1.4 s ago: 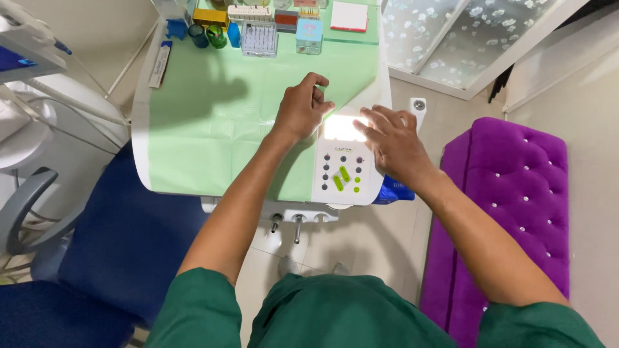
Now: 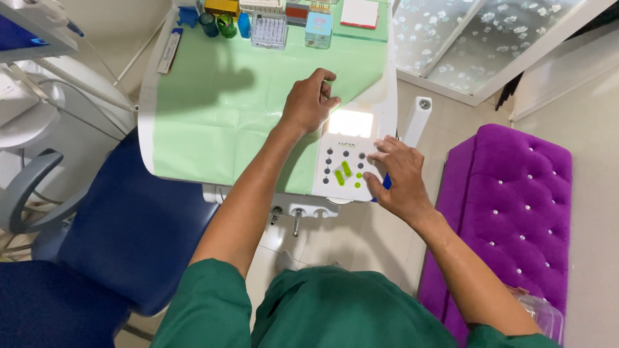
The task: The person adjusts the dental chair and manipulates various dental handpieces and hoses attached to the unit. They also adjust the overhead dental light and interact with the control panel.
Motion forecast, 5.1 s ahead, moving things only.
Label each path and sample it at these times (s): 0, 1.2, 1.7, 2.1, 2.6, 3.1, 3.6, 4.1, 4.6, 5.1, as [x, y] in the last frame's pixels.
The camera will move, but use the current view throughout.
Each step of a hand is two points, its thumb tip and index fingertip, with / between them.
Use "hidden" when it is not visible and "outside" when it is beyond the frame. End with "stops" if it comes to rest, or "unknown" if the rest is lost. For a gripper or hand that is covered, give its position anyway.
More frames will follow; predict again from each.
left hand: [338, 102]/[332, 81] [340, 103]/[333, 82] [342, 103]/[335, 82] [344, 107]/[338, 85] [344, 108]/[337, 87] [346, 108]/[336, 86] [356, 132]/[351, 115] outside outside outside
right hand: [370, 174]/[372, 158] [361, 177]/[371, 152] [362, 180]/[373, 155] [361, 183]/[373, 156] [362, 181]/[374, 155] [362, 182]/[374, 155] [359, 180]/[371, 153] [361, 173]/[371, 147] [316, 103]/[312, 79] outside

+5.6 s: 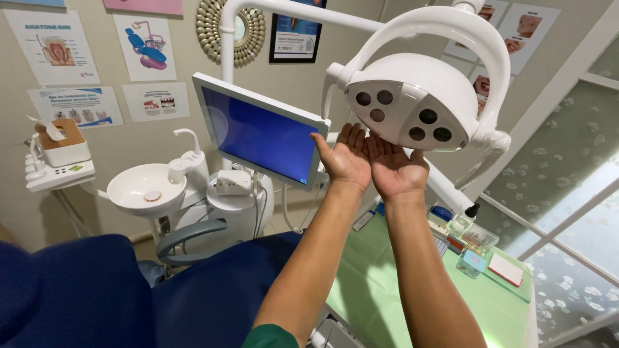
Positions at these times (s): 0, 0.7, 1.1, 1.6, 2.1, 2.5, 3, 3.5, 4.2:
left hand: [310, 135]/[353, 122] [351, 233]/[375, 232] outside outside outside outside outside outside outside
right hand: [421, 142]/[389, 126] [480, 246]/[425, 236] outside outside outside outside outside outside outside

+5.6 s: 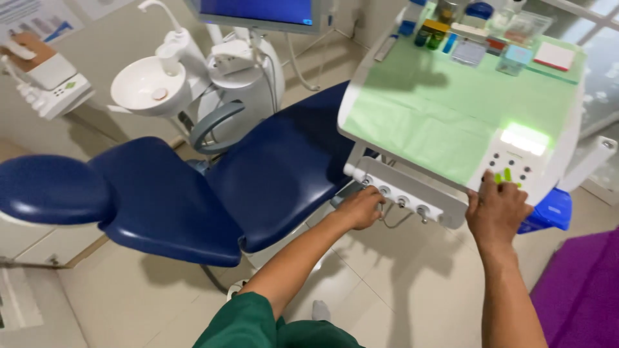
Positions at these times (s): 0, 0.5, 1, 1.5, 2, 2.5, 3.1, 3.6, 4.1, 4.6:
left hand: [381, 214]/[383, 202] [377, 214]/[378, 203] [376, 215]/[377, 204] [375, 216]/[375, 205] [376, 216]/[376, 204] [373, 217]/[373, 205] [374, 217]/[375, 205] [374, 219]/[376, 207] [371, 219]/[374, 209] [403, 192]/[411, 179]
right hand: [470, 194]/[485, 177] [467, 194]/[483, 180] [467, 194]/[482, 181] [468, 196]/[482, 182] [470, 199]/[478, 185] [469, 199]/[477, 185] [467, 205]/[479, 186] [465, 207]/[476, 188] [470, 204]/[483, 188] [470, 201]/[486, 190]

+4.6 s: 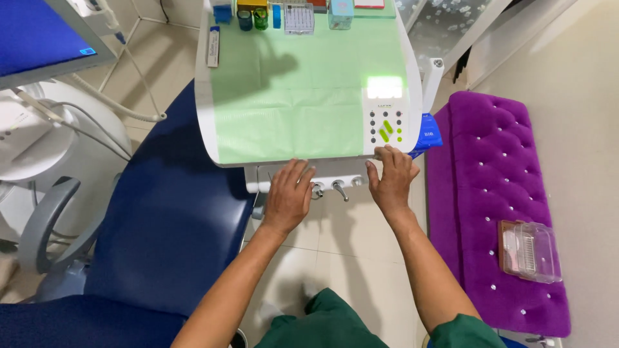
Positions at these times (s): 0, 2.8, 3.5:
left hand: [312, 188]/[313, 172] [69, 238]/[45, 235] outside
right hand: [369, 165]/[376, 150] [193, 187]/[176, 167] outside

